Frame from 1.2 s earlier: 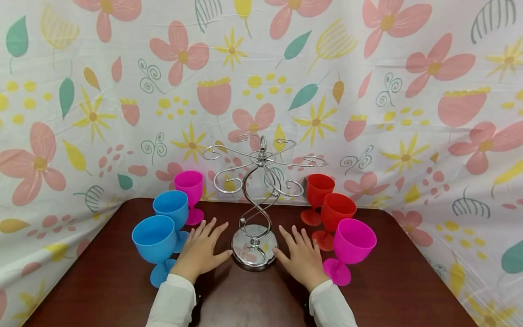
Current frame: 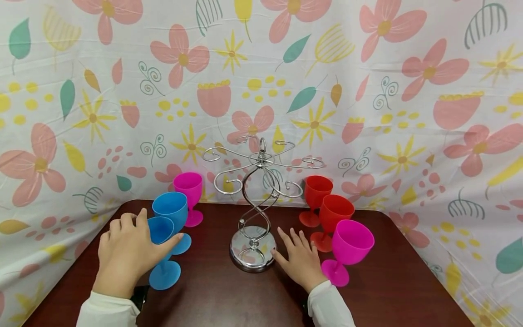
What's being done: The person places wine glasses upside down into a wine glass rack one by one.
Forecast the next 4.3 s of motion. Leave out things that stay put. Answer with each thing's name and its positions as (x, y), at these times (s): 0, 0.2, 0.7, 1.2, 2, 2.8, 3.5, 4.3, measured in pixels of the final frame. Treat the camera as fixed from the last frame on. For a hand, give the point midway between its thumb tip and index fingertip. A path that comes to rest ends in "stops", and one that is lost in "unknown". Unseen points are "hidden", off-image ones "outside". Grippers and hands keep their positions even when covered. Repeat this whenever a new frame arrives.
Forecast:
blue plastic wine glass: (161, 243) (162, 244) (163, 242) (184, 239) (214, 245) (231, 247) (239, 254) (256, 256)
left hand: (171, 224) (172, 228) (175, 226) (184, 218) (199, 226) (217, 243) (227, 252) (234, 243)

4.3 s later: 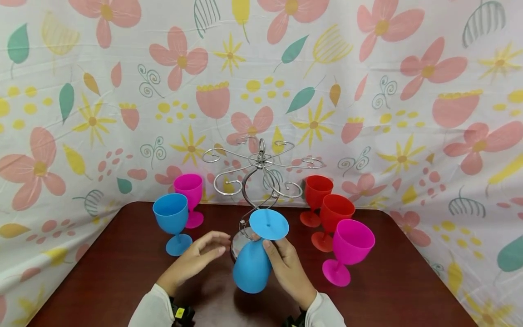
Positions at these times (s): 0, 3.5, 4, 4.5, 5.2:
blue plastic wine glass: (256, 257) (238, 218) stops
right hand: (268, 239) (247, 204) (249, 205) stops

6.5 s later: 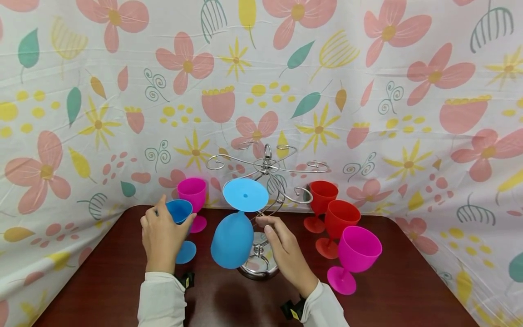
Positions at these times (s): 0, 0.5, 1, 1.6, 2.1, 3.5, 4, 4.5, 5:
blue plastic wine glass: (180, 223) (180, 231) (183, 238) (192, 258) (225, 274) (217, 306) (222, 302) (224, 308) (231, 308)
left hand: (186, 206) (186, 211) (189, 232) (192, 252) (198, 269) (211, 249) (226, 279) (229, 301) (234, 300)
right hand: (269, 223) (277, 220) (283, 218) (286, 217) (287, 217) (274, 237) (274, 239) (276, 239) (280, 239)

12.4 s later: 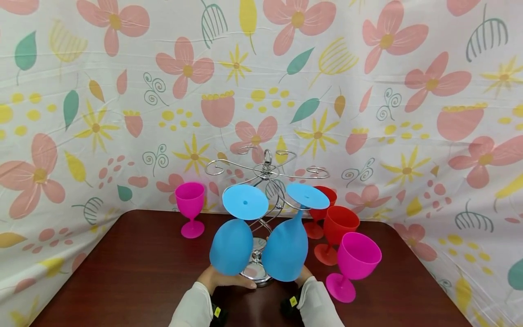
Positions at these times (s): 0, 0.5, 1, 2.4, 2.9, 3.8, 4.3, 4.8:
left hand: (261, 265) (262, 264) (251, 254) (262, 262) (261, 262) (253, 260) (246, 262) (248, 262)

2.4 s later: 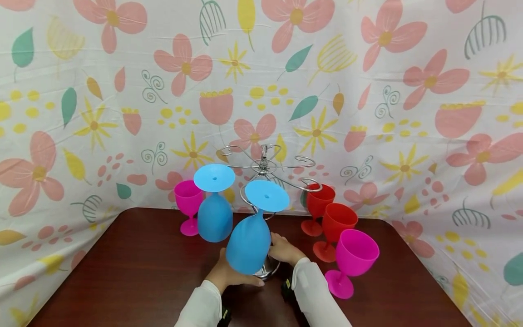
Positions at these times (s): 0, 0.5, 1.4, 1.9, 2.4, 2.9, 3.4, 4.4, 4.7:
left hand: (261, 259) (260, 259) (252, 257) (245, 259) (247, 259) (260, 264) (259, 264) (255, 265) (251, 263)
right hand: (265, 241) (258, 243) (273, 245) (276, 253) (276, 251) (270, 244) (269, 245) (273, 250) (274, 252)

